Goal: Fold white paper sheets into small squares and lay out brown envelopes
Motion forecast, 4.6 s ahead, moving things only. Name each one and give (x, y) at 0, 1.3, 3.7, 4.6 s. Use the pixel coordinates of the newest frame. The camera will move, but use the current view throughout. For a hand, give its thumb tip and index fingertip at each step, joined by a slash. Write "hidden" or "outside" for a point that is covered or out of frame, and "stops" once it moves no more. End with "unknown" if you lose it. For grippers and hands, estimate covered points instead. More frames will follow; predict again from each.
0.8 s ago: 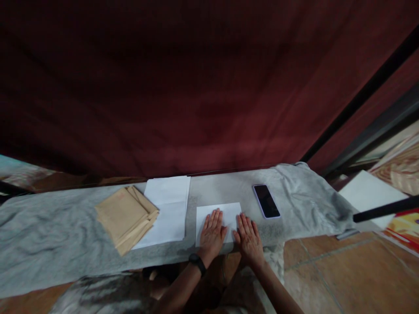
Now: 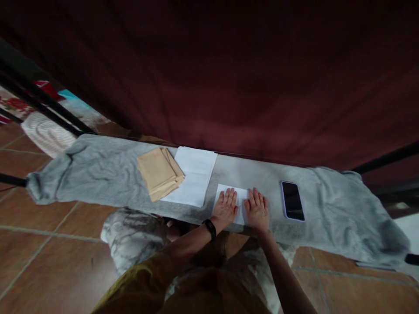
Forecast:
folded white paper sheet: (234, 206) (241, 207) (248, 204) (238, 204)
left hand: (236, 208)/(236, 194) (234, 198)/(237, 187) (230, 205)/(223, 191) (220, 197)/(219, 180)
right hand: (247, 203)/(250, 191) (241, 232)/(236, 219) (257, 210)/(253, 208) (250, 255)/(253, 261)

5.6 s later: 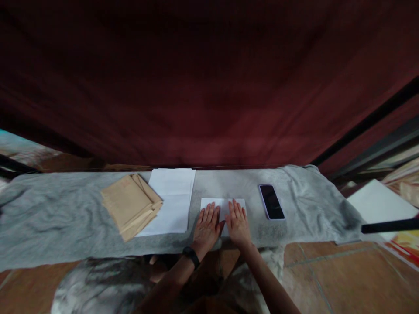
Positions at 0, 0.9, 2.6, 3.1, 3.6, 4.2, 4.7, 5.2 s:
folded white paper sheet: (223, 217) (224, 218) (223, 217) (227, 215) (233, 209) (226, 210) (225, 215) (224, 216)
left hand: (220, 223)/(219, 208) (230, 221)/(226, 205) (207, 214)/(203, 208) (207, 211)/(208, 211) (218, 220)/(215, 211) (208, 209)/(204, 193) (208, 215)/(212, 201) (229, 228)/(227, 212)
right hand: (228, 217)/(230, 203) (233, 219)/(234, 205) (241, 228)/(243, 213) (228, 231)/(223, 215) (243, 214)/(239, 209) (247, 220)/(250, 212) (247, 226)/(246, 216) (227, 213)/(223, 203)

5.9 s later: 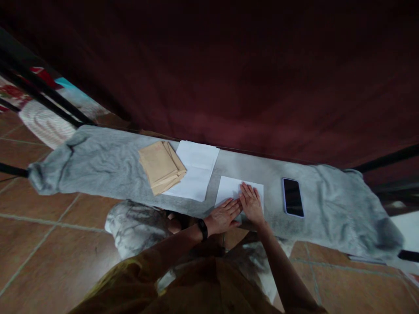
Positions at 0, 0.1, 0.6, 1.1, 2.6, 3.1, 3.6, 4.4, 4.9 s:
left hand: (240, 224)/(243, 209) (238, 225)/(242, 210) (241, 200)/(244, 191) (238, 208)/(243, 198) (235, 196)/(234, 183) (232, 196)/(231, 182) (232, 195)/(230, 181) (233, 195)/(233, 182) (241, 210)/(243, 197)
right hand: (242, 197)/(240, 186) (242, 201)/(239, 190) (241, 219)/(236, 208) (245, 216)/(239, 215) (247, 205)/(248, 193) (270, 247)/(252, 225) (228, 229)/(225, 239) (262, 215)/(262, 206) (247, 188)/(241, 184)

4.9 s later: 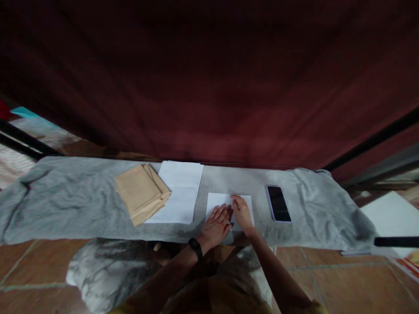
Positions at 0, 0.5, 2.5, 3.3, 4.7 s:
folded white paper sheet: (230, 212) (229, 214) (218, 205) (227, 211) (228, 211)
left hand: (231, 227)/(233, 212) (233, 244)/(237, 226) (220, 208)/(220, 206) (206, 223)/(209, 206) (224, 210)/(226, 197)
right hand: (235, 202)/(229, 198) (234, 209)/(230, 201) (243, 217)/(246, 210) (253, 219)/(253, 205) (229, 209)/(231, 197)

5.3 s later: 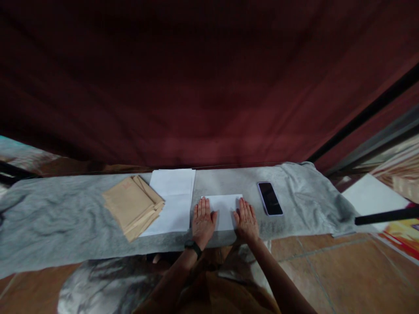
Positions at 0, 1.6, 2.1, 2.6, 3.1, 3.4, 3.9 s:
folded white paper sheet: (223, 213) (223, 213) (224, 214) (230, 204) (224, 212) stops
left hand: (214, 213)/(208, 200) (208, 211)/(205, 210) (211, 213)/(206, 210) (215, 214)/(213, 207) (207, 213)/(204, 196) (205, 214)/(207, 199) (226, 232)/(229, 220)
right hand: (236, 214)/(240, 201) (238, 227)/(244, 213) (227, 234)/(227, 215) (242, 208)/(236, 203) (248, 223)/(254, 209) (249, 225)/(252, 211) (225, 211)/(219, 205)

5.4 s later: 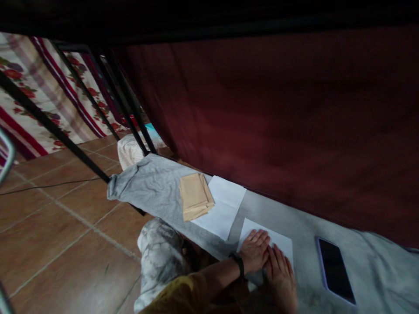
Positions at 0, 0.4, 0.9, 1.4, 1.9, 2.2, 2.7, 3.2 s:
folded white paper sheet: (265, 247) (266, 247) (266, 248) (266, 246) (288, 232) (272, 243) (264, 245) (264, 242)
left hand: (270, 256)/(272, 241) (262, 248)/(262, 231) (257, 253)/(258, 235) (257, 256)/(256, 234) (265, 231)/(268, 224) unknown
right hand: (272, 271)/(264, 253) (274, 275)/(271, 259) (268, 267)/(271, 250) (293, 262)/(294, 256) (301, 247)/(293, 241) (248, 250)/(250, 234) (265, 251)/(267, 238) (265, 244)/(269, 231)

